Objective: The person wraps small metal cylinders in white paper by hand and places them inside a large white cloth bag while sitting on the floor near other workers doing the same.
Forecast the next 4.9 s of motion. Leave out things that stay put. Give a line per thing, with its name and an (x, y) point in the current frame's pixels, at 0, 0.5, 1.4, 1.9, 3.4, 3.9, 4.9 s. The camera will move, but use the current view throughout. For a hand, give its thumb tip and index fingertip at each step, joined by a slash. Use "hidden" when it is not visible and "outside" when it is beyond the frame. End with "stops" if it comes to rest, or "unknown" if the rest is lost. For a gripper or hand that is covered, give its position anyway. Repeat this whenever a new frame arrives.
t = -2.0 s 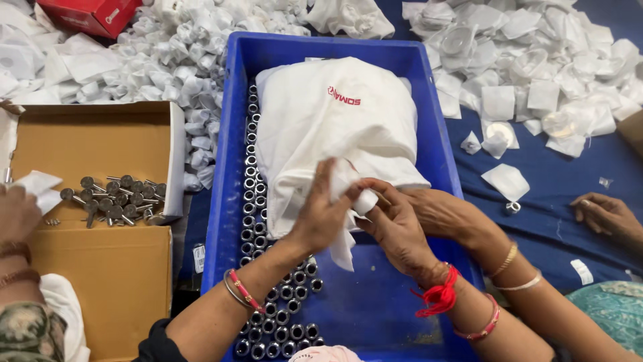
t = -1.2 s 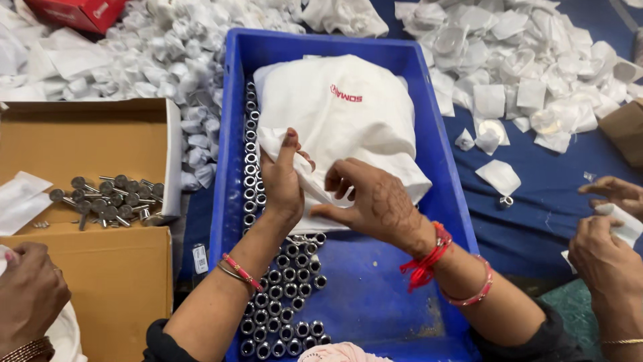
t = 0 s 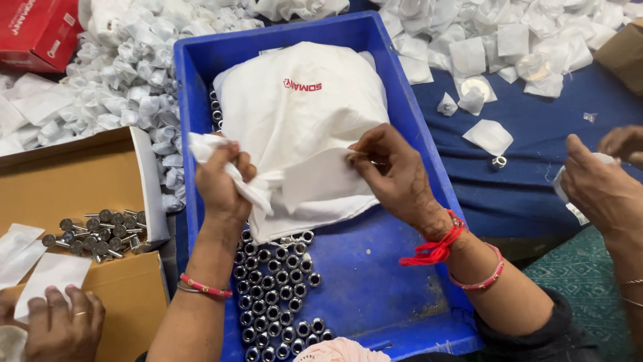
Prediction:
bunch of white paper wrappers: (223, 161) (294, 195) (271, 189) (289, 175) (273, 163) (296, 179) (307, 194)
white paper wrapper: (321, 176) (335, 166) (270, 130) (329, 150) (303, 160) (343, 172) (359, 190)
small chrome cylinder: hidden hidden hidden hidden (334, 178) (359, 174) hidden
left hand: (240, 152)/(236, 145) (319, 178)/(313, 171) (273, 152)/(265, 131) (316, 173)/(311, 154) (287, 151)/(285, 141) (325, 184)/(317, 163) (337, 207)/(329, 165)
right hand: (353, 160)/(357, 150) (346, 156)/(350, 154) (324, 207)/(319, 186) (358, 153)/(365, 123) (332, 194)/(336, 167) (347, 170)/(362, 158) (354, 176)/(373, 176)

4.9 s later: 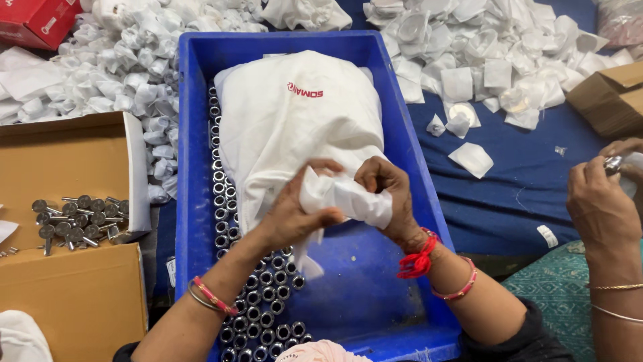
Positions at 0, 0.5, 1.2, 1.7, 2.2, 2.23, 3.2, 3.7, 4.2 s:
bunch of white paper wrappers: (313, 199) (304, 196) (316, 245) (319, 259) (323, 269) (323, 273) (291, 162) (279, 174) (264, 167)
white paper wrapper: (362, 201) (334, 196) (323, 183) (328, 183) (335, 198) (333, 198) (151, 62) hidden hidden
left hand: (343, 215)/(337, 174) (323, 181)/(315, 163) (334, 187)/(322, 164) (339, 191)/(328, 169) (349, 204)/(343, 185) (350, 203)/(344, 184) (292, 163)/(277, 145) (284, 145)/(280, 144) (266, 147)/(259, 142)
right hand: (356, 187)/(374, 190) (338, 220)/(327, 179) (344, 204)/(334, 184) (362, 202)/(357, 185) (351, 200)/(363, 180) (349, 199)/(360, 178) (233, 55)/(221, 16) (301, 230)/(305, 189) (326, 215)/(334, 199)

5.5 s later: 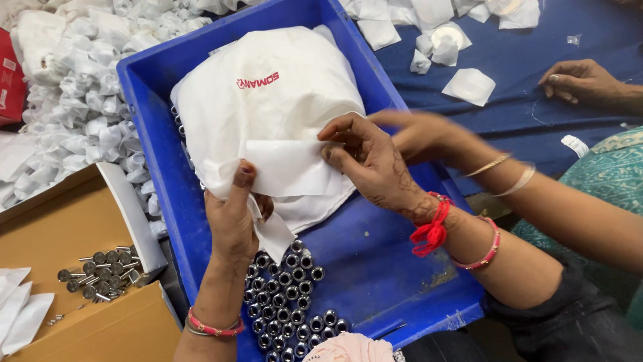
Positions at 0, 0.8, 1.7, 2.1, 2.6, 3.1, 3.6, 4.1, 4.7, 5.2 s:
bunch of white paper wrappers: (256, 206) (274, 191) (252, 197) (238, 197) (199, 183) (266, 201) (257, 202) (223, 183) (214, 184) (216, 182)
white paper wrapper: (286, 167) (324, 181) (278, 175) (254, 172) (221, 156) (285, 179) (277, 182) (244, 157) (245, 158) (244, 162)
small chrome cylinder: hidden hidden hidden hidden hidden hidden hidden hidden (303, 226) (305, 204)
left hand: (246, 168)/(254, 169) (313, 195)/(300, 189) (253, 167)/(255, 169) (234, 161)/(245, 170) (200, 159)/(203, 156) (268, 169)/(269, 169) (250, 171)/(251, 167) (216, 164)/(223, 172) (217, 162)/(212, 155) (219, 160)/(213, 158)
right hand: (330, 155)/(325, 139) (324, 193)/(324, 119) (322, 166)/(318, 134) (300, 223)/(298, 178) (320, 183)/(325, 170) (307, 194)/(307, 181) (324, 172)/(331, 171) (324, 249)/(313, 242) (308, 235)/(302, 220) (315, 202)/(303, 189)

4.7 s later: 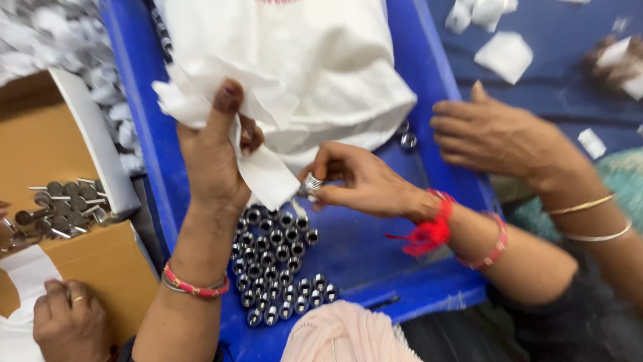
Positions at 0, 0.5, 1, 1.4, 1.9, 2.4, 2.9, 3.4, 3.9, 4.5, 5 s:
bunch of white paper wrappers: (221, 116) (223, 114) (231, 113) (233, 113) (267, 141) (278, 136) (298, 149) (312, 141) (305, 157) (325, 181) (313, 239)
white paper wrapper: (263, 90) (260, 96) (268, 98) (266, 96) (309, 118) (326, 123) (347, 133) (386, 151) (376, 166) (351, 154) (341, 145)
small chrome cylinder: (312, 185) (323, 160) (319, 198) (322, 198) (356, 136) (360, 141) hidden hidden hidden hidden hidden
left hand: (231, 87)/(221, 79) (232, 86)/(221, 83) (238, 83)/(226, 81) (241, 82)/(227, 78) (274, 111)/(279, 116) (299, 119)/(300, 122) (352, 157)/(332, 126) (351, 161)/(335, 129) (350, 168)/(338, 127) (365, 181)/(346, 151) (353, 169)/(339, 134)
right hand: (317, 196)/(312, 178) (338, 160)/(322, 143) (320, 224)/(305, 180) (318, 223)/(315, 181) (354, 156)/(359, 124) (354, 150)/(359, 121) (362, 143)/(385, 113) (370, 166)/(395, 137) (366, 163)/(373, 145) (379, 144)/(378, 124) (374, 166)/(361, 142)

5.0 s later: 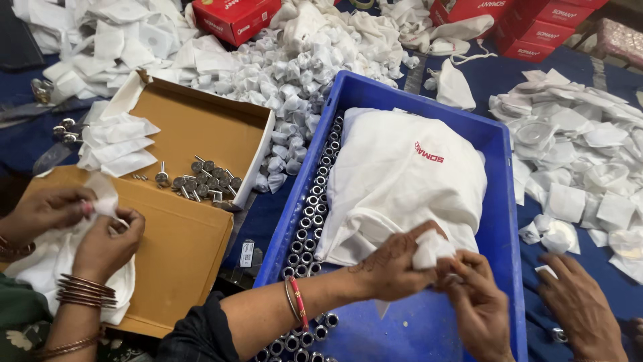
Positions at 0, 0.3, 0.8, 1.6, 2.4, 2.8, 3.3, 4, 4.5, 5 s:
bunch of white paper wrappers: (385, 302) (384, 304) (381, 314) (413, 205) (403, 231) (372, 185) (377, 200) (401, 213) (407, 211) (381, 183)
white paper wrapper: (434, 249) (436, 256) (439, 277) (433, 282) hidden hidden hidden hidden hidden hidden
white paper wrapper: hidden hidden hidden hidden hidden hidden (417, 244) (439, 231) (447, 232) (465, 224)
left hand: (446, 268)/(446, 239) (452, 274)/(448, 250) (456, 299)/(450, 275) (448, 224)/(430, 199) (432, 218)/(432, 200) (380, 161)/(384, 182) (384, 167)/(386, 170) (418, 222)/(422, 208) (421, 222)/(420, 210) (395, 178)/(394, 160)
right hand: (445, 281)/(443, 258) (456, 278)/(460, 261) (452, 290)/(468, 284) (439, 295)/(436, 272) (387, 179)/(390, 142) (387, 243)/(418, 213) (412, 252)/(425, 247) (464, 232)/(451, 227) (466, 231)/(449, 225) (492, 227)/(481, 224)

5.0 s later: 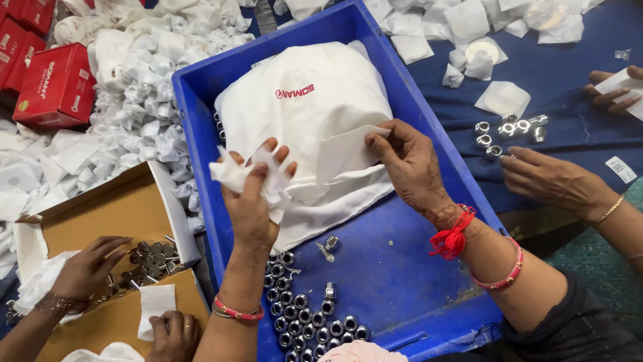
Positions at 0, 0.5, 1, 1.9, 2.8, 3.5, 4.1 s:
bunch of white paper wrappers: (251, 179) (329, 200) (336, 203) (302, 204) (257, 177) (268, 171) (306, 207)
white paper wrapper: (350, 151) (368, 140) (356, 158) (315, 173) (277, 165) (299, 177) (333, 193)
small chrome cylinder: (332, 242) (332, 242) (332, 242) (332, 242) (333, 239) (335, 191) hidden
left hand: (259, 164)/(246, 150) (355, 202)/(344, 206) (365, 211)/(353, 193) (327, 188)/(325, 177) (264, 157)/(262, 145) (289, 167)/(289, 160) (348, 205)/(348, 198)
right hand: (370, 136)/(365, 137) (384, 124)/(391, 130) (360, 149)/(364, 149) (344, 172)/(347, 173) (334, 249)/(327, 234) (345, 187)/(340, 178) (340, 188)/(349, 155)

